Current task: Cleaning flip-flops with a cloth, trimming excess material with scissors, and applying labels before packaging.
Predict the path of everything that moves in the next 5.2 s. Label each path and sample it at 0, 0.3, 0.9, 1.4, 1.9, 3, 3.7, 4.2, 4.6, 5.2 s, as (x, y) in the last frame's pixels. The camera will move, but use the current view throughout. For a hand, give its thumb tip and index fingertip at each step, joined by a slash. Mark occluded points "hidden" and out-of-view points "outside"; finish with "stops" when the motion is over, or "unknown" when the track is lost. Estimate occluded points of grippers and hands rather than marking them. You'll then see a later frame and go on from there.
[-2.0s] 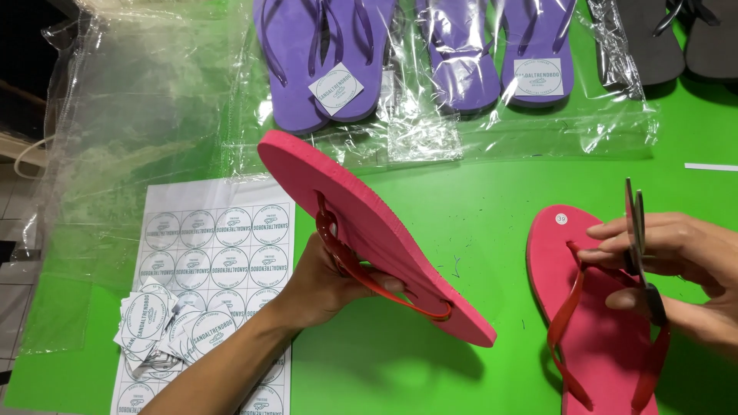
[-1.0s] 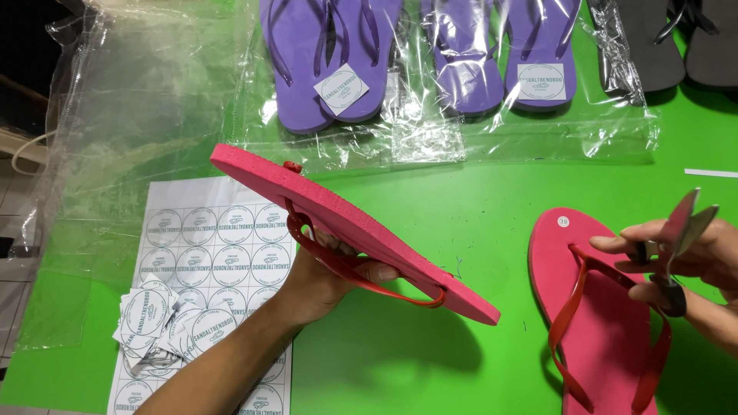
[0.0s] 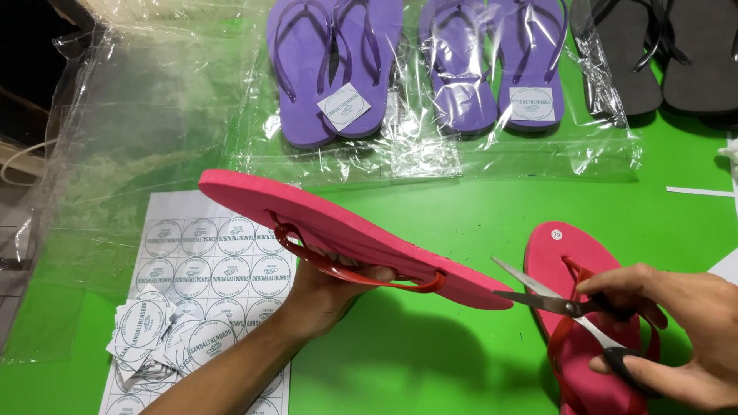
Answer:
pink flip-flop with red straps: (353, 239) (348, 243) (346, 247) (351, 254) (351, 256) (363, 266) (364, 273) (366, 277) (368, 275) (385, 283)
black-handled scissors: (573, 309) (567, 312) (568, 311) (564, 318) (560, 317) (555, 323) (550, 324) (547, 325) (561, 321) (541, 324)
left hand: (390, 278)/(385, 253) (389, 279)/(374, 256) (391, 275)/(373, 258) (395, 280)/(380, 266) (396, 278)/(377, 267) (402, 288)/(381, 275) (399, 290)/(387, 275) (391, 289)/(389, 275) (394, 290)/(387, 275) (406, 297)/(395, 287)
right hand: (597, 361)/(584, 287) (607, 354)/(588, 302) (606, 339)/(594, 301) (596, 365)/(585, 305) (603, 348)/(594, 311) (591, 357)/(584, 314) (588, 359)/(573, 314) (590, 355)/(570, 310) (589, 366)/(575, 313) (579, 356)/(562, 309)

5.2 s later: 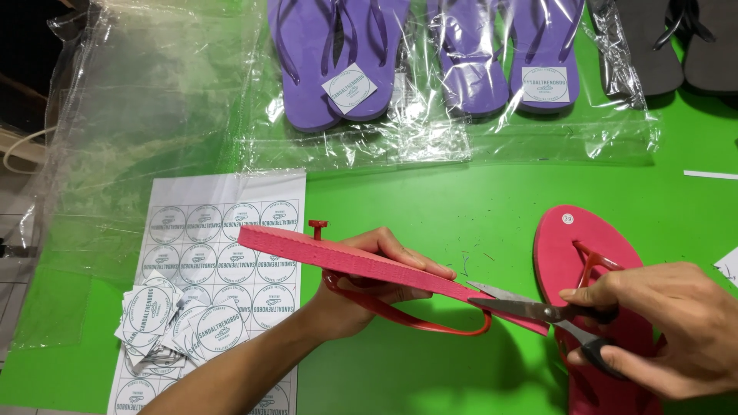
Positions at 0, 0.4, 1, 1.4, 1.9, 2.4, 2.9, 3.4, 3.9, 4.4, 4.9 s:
pink flip-flop with red straps: (394, 271) (403, 279) (418, 252) (442, 267) (451, 275) (464, 289) (453, 310) (447, 315) (446, 317) stops
black-handled scissors: (552, 314) (548, 315) (570, 290) (557, 308) (556, 308) (564, 309) (564, 288) (542, 271) (545, 265) (546, 266) (553, 265)
left hand: (417, 286)/(405, 276) (424, 294)/(409, 282) (423, 292)/(423, 267) (425, 296)/(436, 223) (430, 308)/(451, 236) (433, 315)/(466, 247) (427, 329)/(460, 229) (431, 318)/(473, 260) (431, 321)/(477, 259) (426, 320)/(472, 262) (426, 330)/(476, 268)
right hand: (591, 346)/(574, 298) (580, 341)/(565, 299) (595, 312)/(589, 272) (571, 329)/(575, 283) (579, 306)/(570, 277) (598, 313)/(579, 275) (589, 276)/(581, 250) (589, 263)/(564, 233) (599, 242)/(570, 228) (580, 239)/(569, 222) (629, 241)/(579, 229)

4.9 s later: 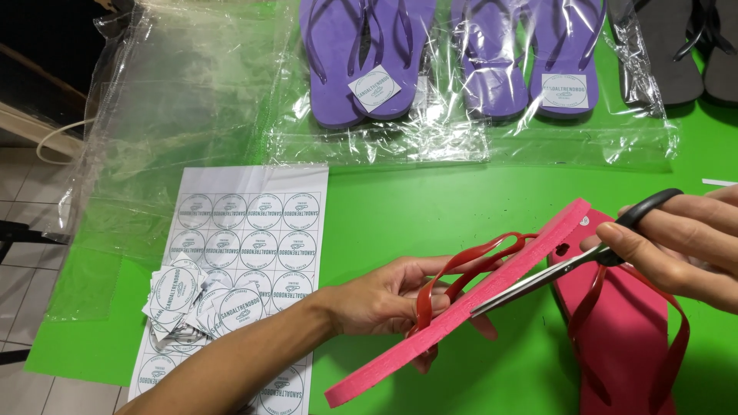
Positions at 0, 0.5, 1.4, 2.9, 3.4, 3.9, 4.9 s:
pink flip-flop with red straps: (461, 309) (460, 310) (458, 304) (463, 314) (465, 320) (469, 318) (471, 265)
black-handled scissors: (572, 263) (577, 268) (588, 235) (610, 255) (614, 253) (619, 266) (577, 250)
left hand: (447, 316)/(495, 262) (451, 311)/(500, 260) (442, 298)/(487, 258) (448, 308)/(500, 267) (447, 313)/(494, 281) (440, 316)/(482, 272) (443, 282)/(450, 227)
right hand: (648, 242)/(599, 227) (684, 213)/(605, 220) (610, 229)/(629, 187) (650, 238)/(628, 207) (654, 240)/(626, 207) (658, 242)/(630, 237) (566, 313)/(571, 252)

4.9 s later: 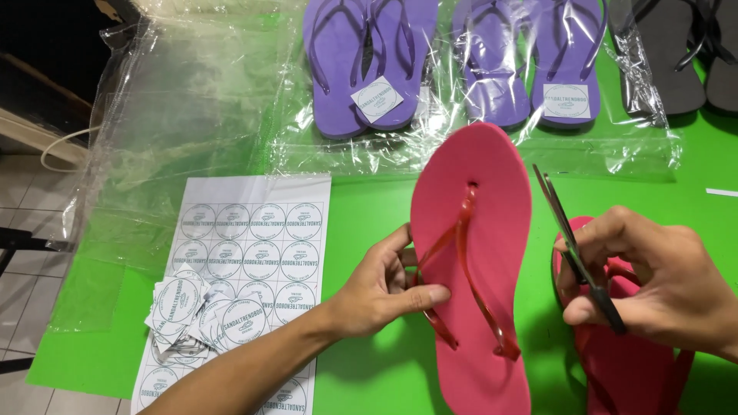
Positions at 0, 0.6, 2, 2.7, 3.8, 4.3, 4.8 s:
pink flip-flop with red straps: (473, 274) (486, 302) (490, 323) (498, 312) (428, 261) (382, 222) (383, 226)
black-handled scissors: (579, 259) (680, 220) (691, 267) (671, 231) (574, 290) (567, 268) (554, 283)
left hand: (445, 292)/(452, 236) (458, 320)/(468, 275) (446, 323)/(486, 282) (455, 327)/(485, 271) (426, 275)/(436, 260) (378, 236)/(382, 212) (383, 238)/(389, 216)
right hand: (569, 323)/(573, 261) (594, 262)/(626, 225) (607, 298)/(624, 270) (609, 289)/(610, 241) (526, 335)/(529, 299) (552, 336)/(563, 268) (546, 347)/(572, 282)

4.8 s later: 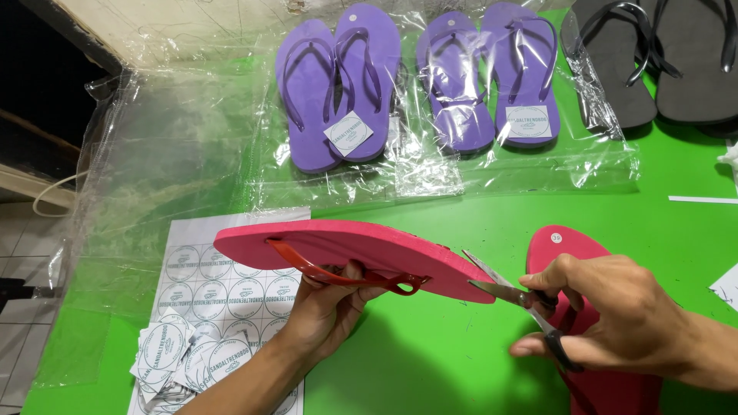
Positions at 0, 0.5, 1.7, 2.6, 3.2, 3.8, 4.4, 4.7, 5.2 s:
black-handled scissors: (525, 300) (526, 297) (532, 294) (534, 289) (536, 278) (537, 284) (536, 287) (536, 277) (537, 289)
left hand: (357, 267)/(363, 245) (357, 267)/(362, 246) (356, 267)/(362, 247) (353, 268)/(364, 249) (356, 268)/(365, 250) (357, 270)/(370, 249) (362, 272)/(370, 252) (361, 275)/(370, 255) (369, 279)/(370, 264)
right hand: (522, 365)/(541, 298) (519, 358)/(547, 288) (525, 360)/(554, 292) (534, 350)/(566, 292) (527, 313)/(567, 277) (534, 336)/(566, 276) (533, 331)/(566, 281) (529, 306)/(567, 272) (537, 344)/(567, 288)

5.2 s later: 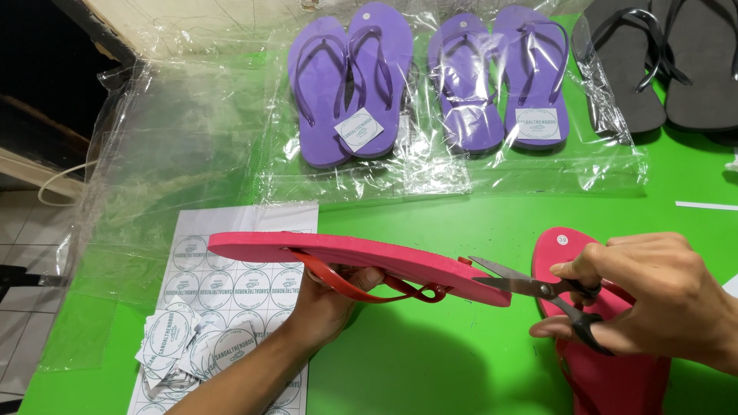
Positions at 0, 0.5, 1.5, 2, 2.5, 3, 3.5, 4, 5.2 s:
pink flip-flop with red straps: (361, 256) (363, 261) (363, 262) (365, 263) (365, 262) (365, 262) (366, 268) stops
black-handled scissors: (545, 289) (543, 294) (544, 292) (546, 300) (554, 292) (548, 297) (549, 300) stops
left hand: (377, 273)/(380, 259) (384, 279)/(389, 262) (386, 281)/(391, 265) (387, 281)/(392, 264) (386, 280)/(392, 264) (387, 281)/(391, 266) stops
right hand: (543, 344)/(576, 288) (534, 336)/(571, 284) (539, 332)/(574, 286) (548, 357)/(576, 300) (550, 349)/(597, 301) (545, 342)/(577, 292) (546, 358)/(579, 303) (539, 345)/(573, 295) (541, 345)/(576, 292)

